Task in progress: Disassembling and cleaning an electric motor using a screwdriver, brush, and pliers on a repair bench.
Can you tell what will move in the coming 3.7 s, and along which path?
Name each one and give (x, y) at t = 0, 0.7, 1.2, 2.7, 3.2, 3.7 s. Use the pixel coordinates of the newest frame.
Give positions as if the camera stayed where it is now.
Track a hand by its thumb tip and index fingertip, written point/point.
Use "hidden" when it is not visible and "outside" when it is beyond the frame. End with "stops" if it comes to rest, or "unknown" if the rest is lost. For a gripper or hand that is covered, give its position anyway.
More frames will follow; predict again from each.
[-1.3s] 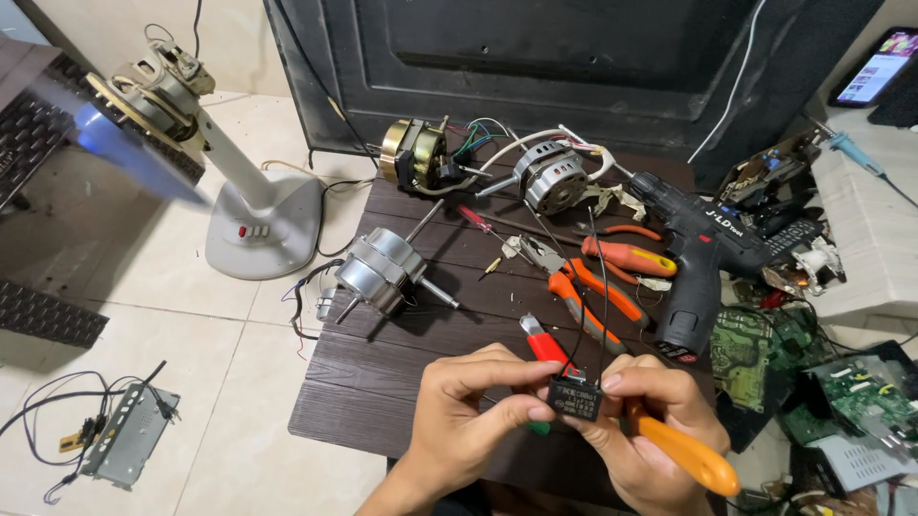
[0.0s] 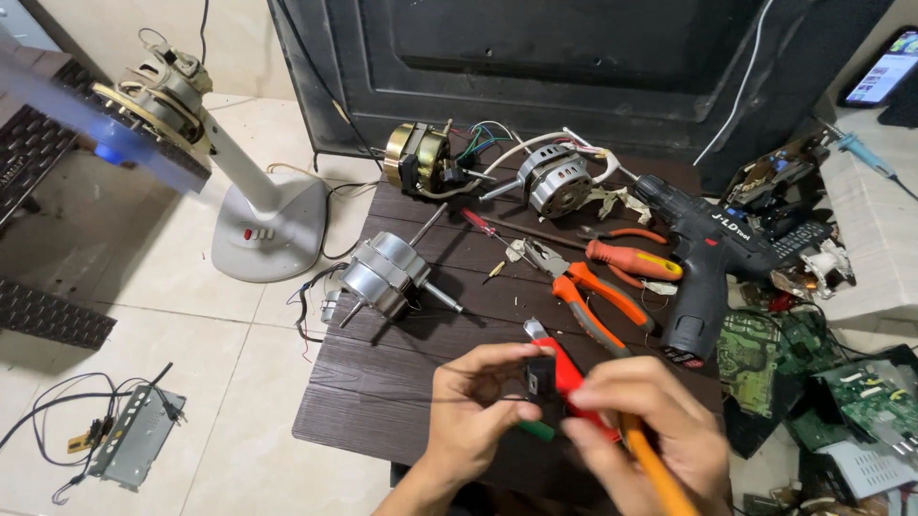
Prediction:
black capacitor with wire leads: (541, 377) (543, 408) (521, 411) (410, 370) (385, 369) (379, 368)
orange-handled paintbrush: (640, 447) (641, 480) (633, 468) (640, 404) (601, 399) (601, 397)
left hand: (540, 415)/(532, 350) (538, 443)/(549, 386) (520, 449)/(533, 386) (442, 376)/(421, 343) (406, 384)/(395, 342) (403, 377)/(395, 342)
right hand: (580, 426)/(584, 408) (643, 482)/(630, 466) (602, 465)/(628, 470) (601, 383)/(614, 362) (589, 402)/(579, 360) (597, 416)/(596, 362)

